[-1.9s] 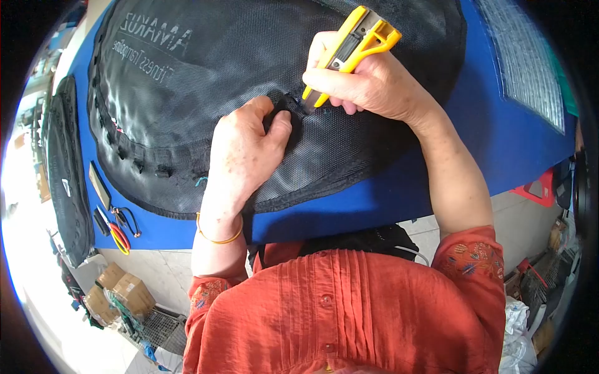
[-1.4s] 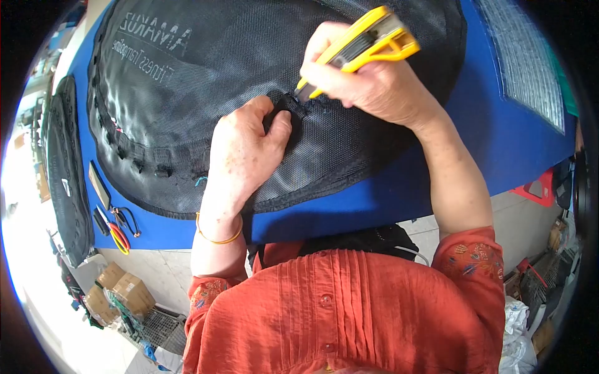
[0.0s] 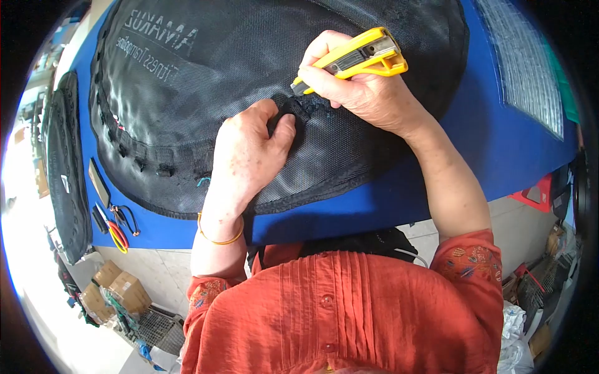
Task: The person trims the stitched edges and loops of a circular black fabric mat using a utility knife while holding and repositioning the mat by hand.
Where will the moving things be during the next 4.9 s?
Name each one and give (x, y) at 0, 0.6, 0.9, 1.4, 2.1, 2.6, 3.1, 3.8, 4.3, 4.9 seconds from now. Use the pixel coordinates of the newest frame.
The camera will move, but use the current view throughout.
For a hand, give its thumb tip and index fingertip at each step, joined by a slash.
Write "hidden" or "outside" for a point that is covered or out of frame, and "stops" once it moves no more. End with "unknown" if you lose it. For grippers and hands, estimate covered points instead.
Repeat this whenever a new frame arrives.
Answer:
right hand: (305, 77)/(310, 76) (305, 75)/(309, 73) (307, 76)/(310, 76) (308, 78)/(314, 80) (310, 83)/(319, 84) (314, 87)/(322, 86) (313, 85)/(316, 83) (315, 79)/(321, 78) (313, 83)/(317, 80) (318, 75)/(322, 82)

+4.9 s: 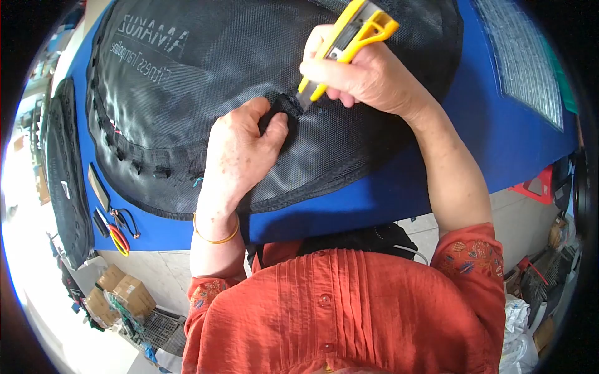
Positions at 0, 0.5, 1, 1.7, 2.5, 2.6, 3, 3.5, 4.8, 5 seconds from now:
yellow utility knife: (343, 45) (340, 50) (338, 51) (343, 50) (338, 53) (338, 54) (340, 50) (340, 51) (361, 25) (381, 14)
round black mesh trampoline mat: (264, 79) (264, 81) (264, 80) (264, 79) (263, 79) (263, 79) (264, 79) (264, 79) (266, 69) (266, 63)
left hand: (283, 117)/(269, 125) (284, 117)/(267, 123) (283, 118)/(267, 124) (279, 107)/(268, 119) (278, 108)/(267, 119) (278, 107)/(268, 119) (278, 107)/(268, 120) (279, 107)/(267, 119) (277, 110)/(263, 117) (272, 109)/(254, 117)
right hand: (306, 70)/(312, 76) (297, 70)/(298, 70) (299, 79)/(308, 79) (299, 69)/(299, 68) (292, 77)/(293, 73) (292, 77)/(297, 72) (297, 75)/(300, 74) (297, 77)/(302, 75) (326, 33)/(325, 42) (346, 10)/(345, 15)

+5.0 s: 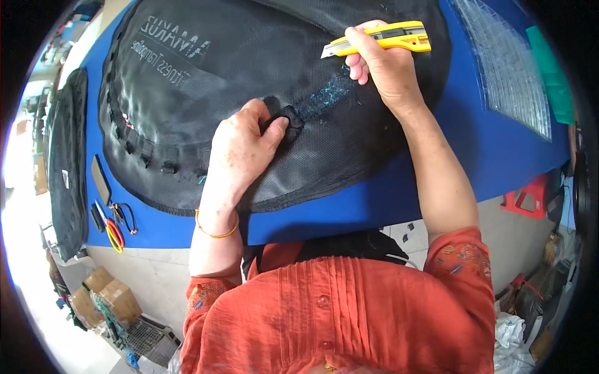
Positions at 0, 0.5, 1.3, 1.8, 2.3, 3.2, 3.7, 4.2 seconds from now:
yellow utility knife: (379, 40) (396, 32) (395, 32) (394, 30) (394, 32) (394, 30) (386, 30) (386, 33)
round black mesh trampoline mat: (273, 80) (262, 75) (262, 75) (262, 75) (262, 75) (262, 75) (262, 75) (259, 84)
left hand: (281, 118)/(264, 123) (254, 175)/(246, 170) outside outside outside (270, 342)/(268, 342) (288, 147)/(245, 108) (181, 132)/(190, 101)
right hand: (350, 35)/(349, 40) (373, 17)/(369, 23) (373, 19)/(370, 24) (371, 19)/(369, 22) (371, 20)/(369, 22) (370, 19)/(362, 28) (360, 23)/(353, 26) (360, 25)/(355, 29)

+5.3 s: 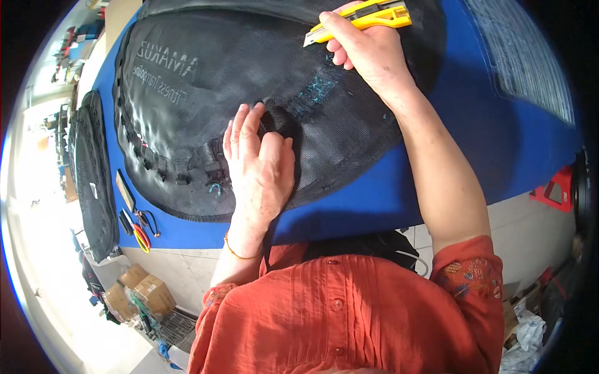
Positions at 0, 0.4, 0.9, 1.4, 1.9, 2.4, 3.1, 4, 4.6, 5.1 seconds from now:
yellow utility knife: (359, 22) (359, 22) (355, 23) (321, 57) (315, 66) stops
round black mesh trampoline mat: (265, 86) (270, 89) (278, 88) stops
left hand: (281, 141)/(278, 139) (285, 142)/(273, 133) (285, 138)/(262, 127) (279, 138)/(265, 138) (279, 137)/(264, 138) (278, 136)/(263, 140) (279, 136)/(263, 140) (280, 133)/(262, 137) (274, 126)/(262, 139) (274, 126)/(261, 139)
right hand: (325, 15)/(317, 35) (324, 19)/(324, 29) (323, 21)/(326, 22) (286, 72)/(290, 73) (283, 91)/(287, 88) (287, 94)/(290, 92) (286, 90)/(292, 89) (284, 88)/(289, 89) (281, 88)/(286, 88) (279, 86)/(284, 85)

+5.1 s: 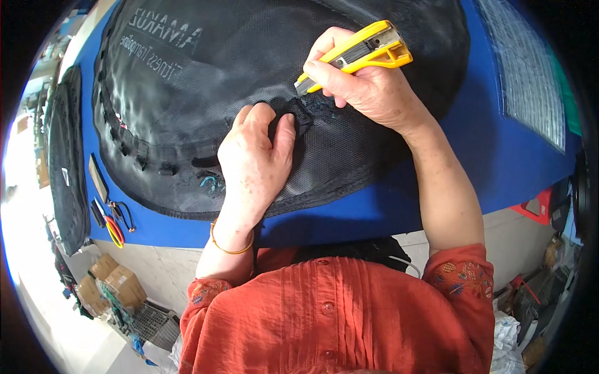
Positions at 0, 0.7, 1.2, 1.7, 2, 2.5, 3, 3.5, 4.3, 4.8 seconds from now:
right hand: (310, 72)/(313, 72) (311, 79)/(313, 76) (314, 81)/(321, 82) (310, 76)/(312, 77) (311, 77)/(315, 78) (313, 79)/(318, 80) (313, 77)/(321, 81) (313, 80)/(321, 82) (317, 86)/(326, 88) (319, 80)/(324, 82)

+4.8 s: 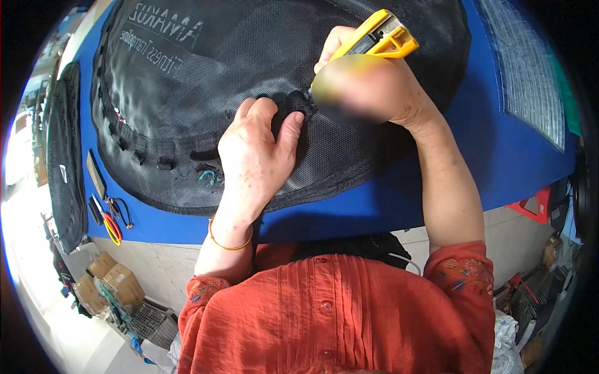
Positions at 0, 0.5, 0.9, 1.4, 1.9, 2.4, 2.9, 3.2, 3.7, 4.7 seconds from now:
left hand: (299, 115)/(274, 123) (295, 113)/(274, 124) (295, 111)/(273, 124) (288, 108)/(274, 124) stops
right hand: (321, 72)/(326, 74) (319, 86)/(325, 84) (315, 67)/(316, 66) (312, 67)/(315, 66) (308, 75)/(309, 70) (308, 76)/(313, 72) (308, 70)/(311, 67) (307, 71)/(309, 67) (308, 74)/(314, 70) (308, 71)/(312, 72)

